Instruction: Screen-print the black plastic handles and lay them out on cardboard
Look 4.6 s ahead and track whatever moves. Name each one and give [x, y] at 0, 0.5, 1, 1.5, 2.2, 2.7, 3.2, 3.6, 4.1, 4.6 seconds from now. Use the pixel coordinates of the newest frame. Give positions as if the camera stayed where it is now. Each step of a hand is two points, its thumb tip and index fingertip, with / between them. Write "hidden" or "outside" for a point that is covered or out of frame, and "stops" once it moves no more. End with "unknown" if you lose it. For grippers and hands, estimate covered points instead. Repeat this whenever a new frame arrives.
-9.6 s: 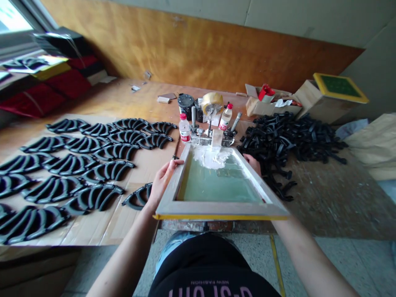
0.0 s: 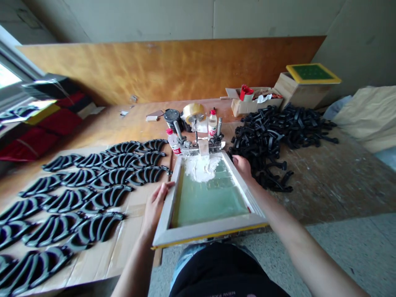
screen-printing frame with green mesh: [206, 191] [206, 192] [206, 194] [201, 166] [196, 156] [196, 156] [207, 195] [207, 194] [208, 194] [209, 179]
small wooden squeegee: [204, 147] [203, 173] [205, 179] [201, 144] [201, 144] [201, 144] [201, 144] [200, 165] [201, 185] [200, 146]
curved black plastic handle: hidden hidden hidden hidden [261, 181] [210, 179] hidden hidden hidden hidden
left hand: [167, 183]/[173, 182] [181, 194]/[180, 190] [181, 194]/[179, 189] [156, 162]/[167, 159] [156, 206]/[154, 217] [153, 165]/[161, 169] [173, 194]/[175, 188] [182, 198]/[178, 190] [181, 199]/[178, 191] [157, 173]/[169, 171]
right hand: [229, 160]/[227, 155] [208, 174]/[205, 176] [207, 183]/[205, 183] [229, 152]/[227, 150] [266, 180]/[258, 181] [214, 182]/[210, 179] [224, 156]/[223, 147] [205, 167]/[203, 167] [208, 184]/[206, 185] [230, 146]/[228, 141]

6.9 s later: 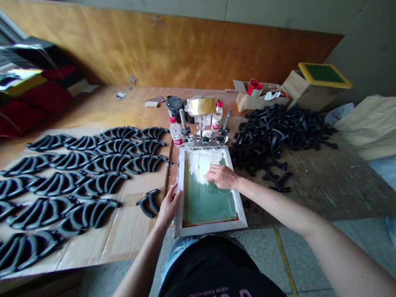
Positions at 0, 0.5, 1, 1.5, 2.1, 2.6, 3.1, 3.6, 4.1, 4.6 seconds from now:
screen-printing frame with green mesh: [208, 187] [209, 188] [214, 147] [203, 151] [203, 151] [211, 173] [208, 187] [208, 187] [211, 186] [201, 150]
small wooden squeegee: [210, 176] [206, 160] [208, 133] [208, 133] [208, 133] [208, 133] [209, 154] [207, 173] [211, 136] [211, 136]
curved black plastic handle: hidden hidden [210, 172] [172, 205] [143, 212] stops
curved black plastic handle: hidden hidden hidden hidden [226, 167] hidden hidden hidden hidden [204, 173]
left hand: [183, 192]/[179, 185] [181, 189]/[177, 181] [160, 151]/[171, 149] [166, 200]/[174, 205] [150, 187]/[148, 196] [158, 160]/[173, 162] [181, 191]/[178, 183] [182, 191]/[179, 184] [168, 174]/[175, 173] [198, 181]/[202, 183]
right hand: [211, 175]/[210, 177] [206, 165]/[201, 158] [224, 163]/[223, 158] [226, 180]/[222, 180] [228, 172]/[229, 171] [218, 170]/[219, 162] [206, 158]/[205, 156] [209, 175]/[206, 177] [218, 137]/[216, 126] [208, 181]/[208, 179]

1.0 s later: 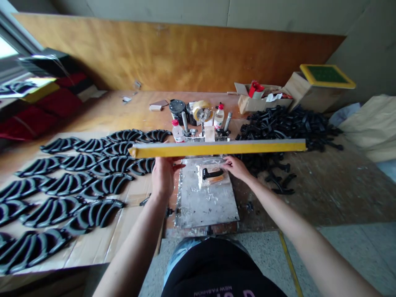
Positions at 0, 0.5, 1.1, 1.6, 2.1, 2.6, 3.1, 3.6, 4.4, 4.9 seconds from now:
screen-printing frame with green mesh: [215, 148] [204, 152] [204, 152] [212, 174] [210, 188] [210, 188] [213, 187] [203, 151] [203, 151] hidden
small wooden squeegee: [209, 134] [209, 134] [209, 134] [209, 134] [210, 155] [208, 174] [212, 138] stops
curved black plastic handle: [212, 173] [174, 205] [146, 212] [146, 212] [146, 212] [146, 212] [146, 212] [146, 212] [146, 212] hidden
curved black plastic handle: hidden hidden [228, 168] hidden hidden hidden hidden [206, 174] [142, 213] hidden
curved black plastic handle: hidden hidden hidden hidden hidden hidden hidden hidden [251, 174] [210, 178]
left hand: [163, 152]/[174, 150] [169, 201]/[176, 205] [153, 187]/[151, 196] [161, 161]/[175, 163] [184, 191]/[181, 184] [184, 191]/[181, 185] [170, 174]/[178, 174] [200, 182]/[204, 184] [150, 204]/[145, 215] unknown
right hand: [226, 164]/[225, 159] [228, 181]/[224, 181] [230, 173]/[231, 173] [219, 171]/[221, 163] [208, 159]/[207, 157] [211, 176]/[208, 178] [220, 139]/[218, 128] [210, 182]/[210, 180] [250, 178]/[250, 172] [218, 174]/[214, 171]

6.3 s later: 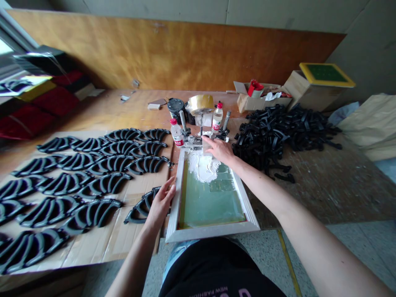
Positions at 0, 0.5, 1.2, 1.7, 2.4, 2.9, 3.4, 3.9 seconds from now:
screen-printing frame with green mesh: [209, 190] [212, 148] [212, 148] [212, 148] [212, 148] [212, 148] [212, 148] [208, 153]
small wooden squeegee: [207, 145] [207, 134] stops
curved black plastic handle: hidden hidden [156, 195] [165, 184] [152, 181] stops
curved black plastic handle: hidden hidden [147, 204] [158, 189] [145, 183] stops
curved black plastic handle: hidden hidden [139, 211] [149, 194] [138, 185] stops
curved black plastic handle: [134, 219] [134, 219] [128, 220] [140, 198] [131, 187] stops
curved black plastic handle: hidden [210, 173] [129, 235] [133, 203] [124, 190] stops
curved black plastic handle: hidden hidden hidden hidden hidden hidden [214, 173] [206, 172]
left hand: [176, 186]/[175, 179] [168, 156]/[175, 154] [130, 228]/[143, 235] [140, 202]/[143, 210] [134, 202]/[134, 204] [157, 190]/[154, 190] [160, 163]/[159, 162] [162, 150]/[171, 152]
right hand: [207, 151]/[203, 138] [216, 175]/[214, 169] [152, 209]/[154, 202] [155, 195]/[163, 190] [185, 176]/[183, 174] [253, 176]/[247, 172] [221, 174]/[217, 174] [203, 179]/[201, 170]

